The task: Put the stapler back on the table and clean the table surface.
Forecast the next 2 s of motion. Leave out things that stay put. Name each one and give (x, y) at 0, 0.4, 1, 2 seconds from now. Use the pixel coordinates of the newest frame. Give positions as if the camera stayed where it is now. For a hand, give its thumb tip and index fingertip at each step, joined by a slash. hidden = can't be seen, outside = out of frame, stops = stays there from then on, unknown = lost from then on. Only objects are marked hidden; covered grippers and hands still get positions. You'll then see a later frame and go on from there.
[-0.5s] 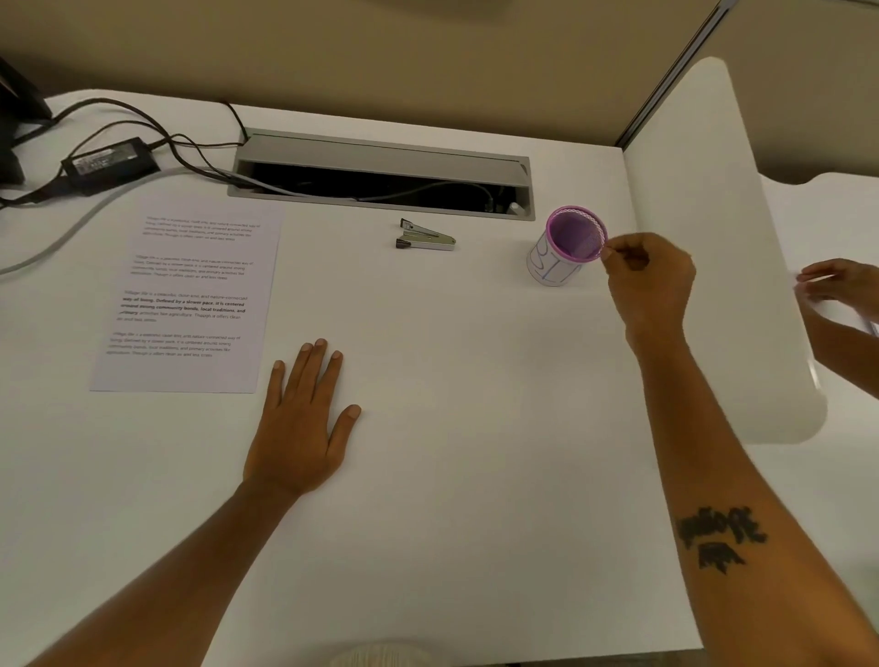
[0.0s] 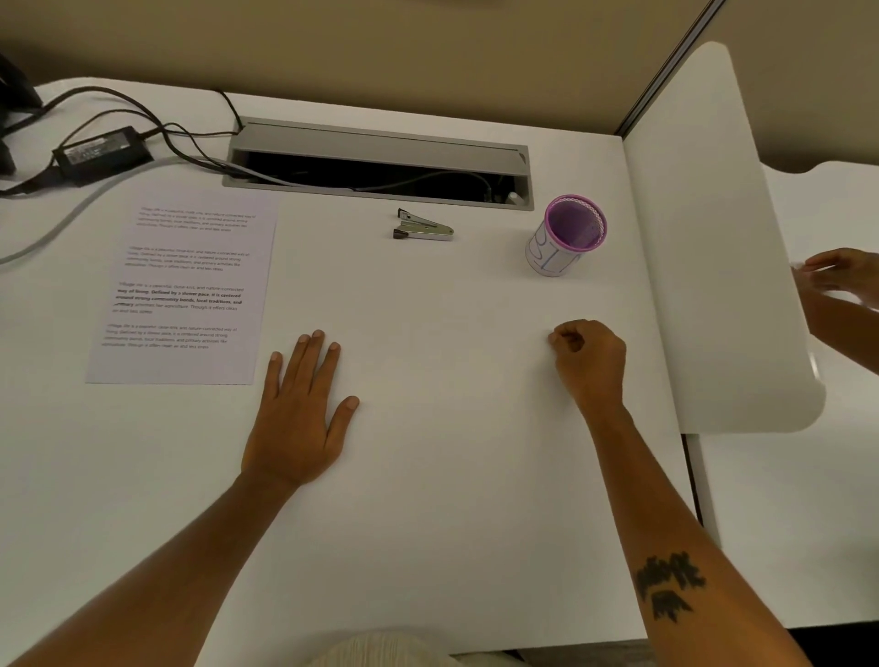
right hand: (556, 336)/(559, 333) (553, 330)/(554, 333) (565, 343)/(557, 335) (596, 216)/(597, 214)

